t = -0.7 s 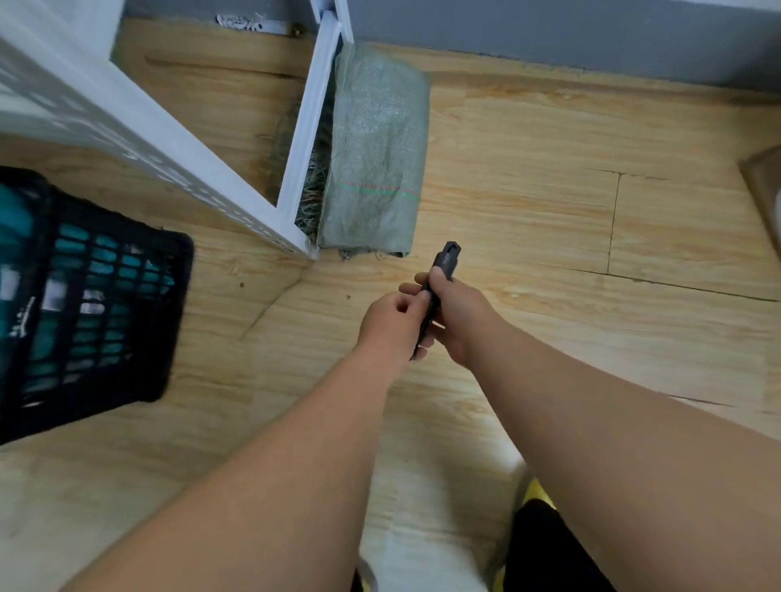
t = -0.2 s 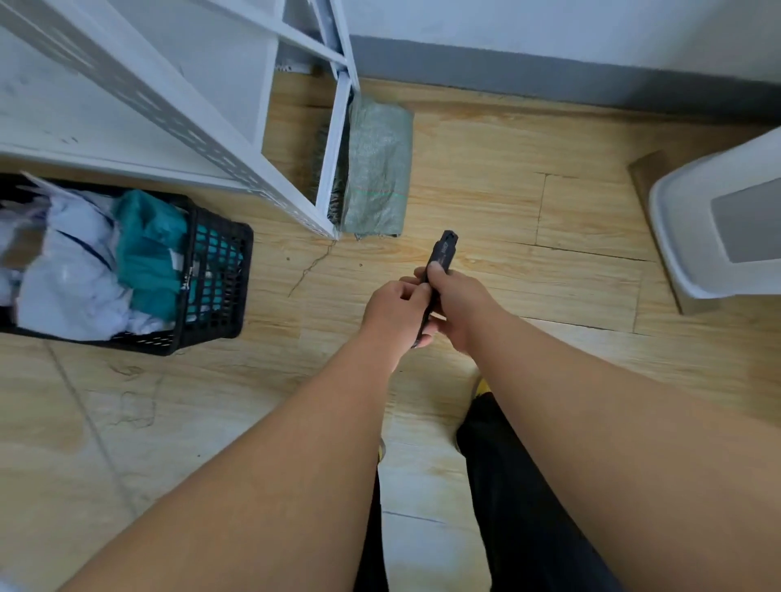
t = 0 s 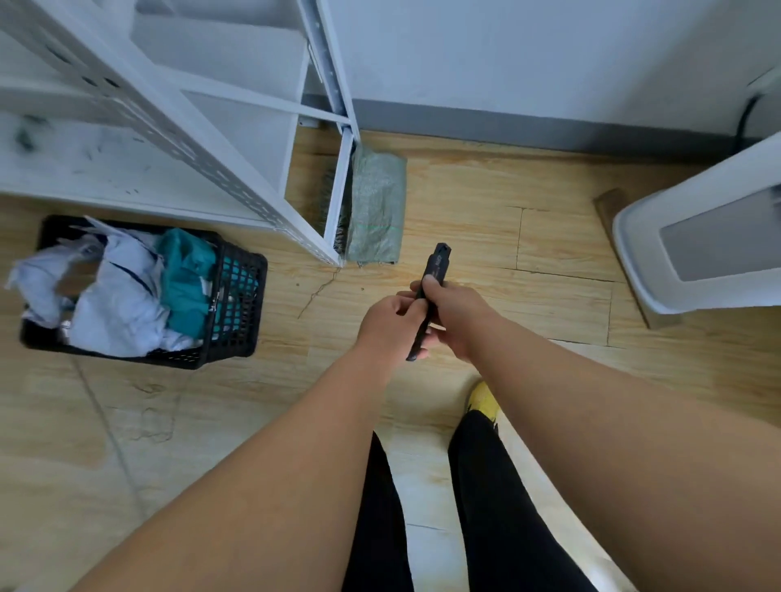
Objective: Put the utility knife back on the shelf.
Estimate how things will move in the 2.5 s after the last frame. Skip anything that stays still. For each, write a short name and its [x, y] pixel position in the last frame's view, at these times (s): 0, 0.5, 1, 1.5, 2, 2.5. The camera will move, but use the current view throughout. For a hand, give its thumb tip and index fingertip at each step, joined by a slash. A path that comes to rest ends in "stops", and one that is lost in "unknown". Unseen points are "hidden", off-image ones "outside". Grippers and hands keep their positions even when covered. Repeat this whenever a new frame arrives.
black utility knife: [427, 302] [295, 238] outside outside outside outside
left hand: [423, 306]/[424, 312] [296, 259]/[312, 249] outside outside outside outside
right hand: [423, 280]/[409, 291] [279, 209]/[270, 218] outside outside outside outside/[34, 27]

